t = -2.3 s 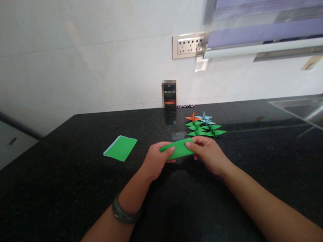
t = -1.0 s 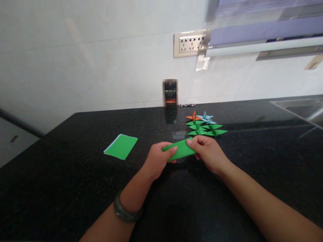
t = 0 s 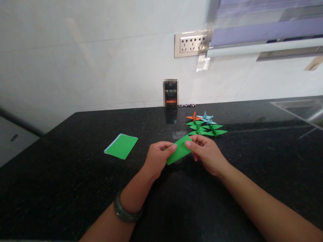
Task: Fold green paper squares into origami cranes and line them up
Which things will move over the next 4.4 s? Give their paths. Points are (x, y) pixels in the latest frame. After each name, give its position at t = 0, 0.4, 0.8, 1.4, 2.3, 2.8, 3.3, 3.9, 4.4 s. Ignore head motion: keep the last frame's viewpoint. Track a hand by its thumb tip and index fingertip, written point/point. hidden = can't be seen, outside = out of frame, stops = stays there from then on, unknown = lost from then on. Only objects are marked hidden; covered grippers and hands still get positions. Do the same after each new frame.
folded green origami paper: (180, 149) (183, 147) (179, 145) (181, 162) (165, 144) (177, 147) (174, 149) (179, 145) (177, 150)
left hand: (178, 146)/(177, 148) (180, 146)/(180, 147) (178, 143)/(177, 146) (184, 152)/(180, 150) (159, 133)/(158, 139) (173, 138)/(178, 143) (175, 142)/(175, 144) (174, 139)/(176, 141) (181, 147)/(179, 147)
right hand: (184, 143)/(186, 144) (178, 150)/(181, 153) (185, 143)/(187, 149) (181, 153)/(184, 160) (192, 146)/(192, 151) (183, 145)/(184, 152) (183, 155)/(177, 153) (182, 146)/(186, 148) (180, 148)/(184, 147)

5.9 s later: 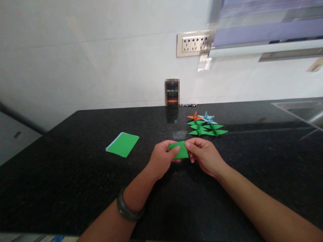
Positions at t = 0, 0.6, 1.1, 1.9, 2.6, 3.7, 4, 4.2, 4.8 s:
folded green origami paper: (180, 150) (180, 151) (181, 151) (182, 154) (178, 148) (187, 154) (189, 157) (186, 159) (178, 147)
left hand: (183, 147)/(180, 148) (181, 146)/(181, 151) (182, 149)/(181, 145) (181, 148)/(181, 151) (175, 143)/(177, 148) (183, 149)/(183, 155) (185, 154)/(184, 159) (184, 153)/(184, 158) (174, 142)/(173, 147)
right hand: (185, 142)/(184, 147) (182, 147)/(182, 148) (183, 145)/(185, 151) (182, 146)/(183, 152) (184, 145)/(184, 150) (184, 142)/(188, 150) (184, 144)/(188, 153) (182, 147)/(186, 155) (188, 139)/(187, 146)

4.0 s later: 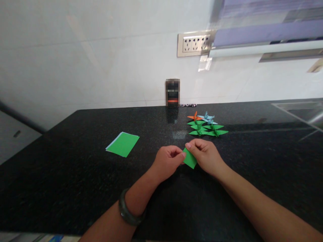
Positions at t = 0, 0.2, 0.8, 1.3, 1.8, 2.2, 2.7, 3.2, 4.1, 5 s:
folded green origami paper: (189, 158) (187, 160) (178, 147) (180, 156) (185, 150) (186, 150) (177, 157) (181, 155) (179, 159) (179, 156)
left hand: (186, 154)/(185, 160) (185, 154)/(185, 159) (175, 143)/(173, 147) (177, 145)/(175, 153) (178, 144)/(181, 141) (178, 146)/(181, 141) (177, 148)/(177, 152) (180, 151)/(181, 151) (179, 149)/(181, 152) (176, 140)/(180, 150)
right hand: (184, 145)/(188, 154) (183, 147)/(186, 156) (189, 140)/(187, 146) (180, 150)/(184, 156) (184, 145)/(181, 143) (184, 144)/(182, 144) (177, 165)/(176, 139) (185, 147)/(180, 143) (191, 154)/(180, 156) (183, 150)/(188, 154)

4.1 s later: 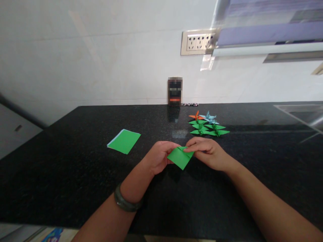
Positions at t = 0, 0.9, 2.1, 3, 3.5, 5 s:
folded green origami paper: (181, 156) (181, 153) (181, 155) (179, 166) (180, 168) (181, 142)
left hand: (181, 146)/(183, 149) (178, 137)/(181, 147) (185, 147)/(180, 151) (188, 151)/(185, 152) (189, 146)/(185, 152) (182, 140)/(181, 146)
right hand: (193, 152)/(182, 153) (185, 148)/(190, 151) (184, 149)/(190, 155) (183, 157)/(192, 163) (184, 161)/(192, 165) (189, 153)/(181, 150)

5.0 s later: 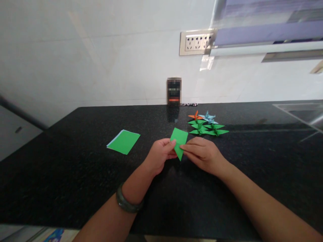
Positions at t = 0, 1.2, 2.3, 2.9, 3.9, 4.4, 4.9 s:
folded green origami paper: (179, 142) (179, 154) (178, 156) (178, 158) (176, 150) (187, 147) (183, 147)
left hand: (180, 140)/(180, 147) (181, 145)/(181, 148) (183, 147)/(179, 150) (184, 148)/(181, 152) (176, 139)/(174, 146) (185, 150)/(181, 154) (181, 142)/(181, 152)
right hand: (187, 153)/(179, 150) (188, 153)/(179, 152) (181, 152)/(183, 154) (182, 154)/(186, 156) (186, 145)/(188, 148) (187, 142)/(191, 147) (189, 141)/(187, 148)

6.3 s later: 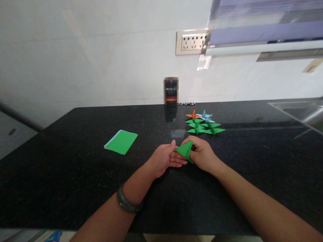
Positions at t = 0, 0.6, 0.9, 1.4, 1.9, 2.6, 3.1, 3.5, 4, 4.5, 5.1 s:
folded green origami paper: (185, 151) (185, 152) (186, 153) (182, 143) (182, 144) (180, 141) (180, 143) (179, 145) (177, 144) stops
left hand: (178, 140)/(184, 153) (182, 143)/(186, 157) (182, 145)/(185, 156) (178, 141)/(180, 144) (183, 144)/(182, 153) (182, 145)/(183, 145) (182, 145)/(182, 145) (183, 145)/(183, 147) (182, 144)/(181, 145) (180, 144)/(181, 148) (182, 144)/(180, 145)
right hand: (187, 150)/(182, 149) (187, 149)/(183, 151) (185, 152)/(182, 142) (180, 145)/(184, 146) (181, 150)/(181, 138) (185, 142)/(187, 138) (184, 141)/(187, 142) (183, 143)/(186, 141) (184, 140)/(184, 144) (184, 140)/(185, 146) (185, 140)/(186, 141)

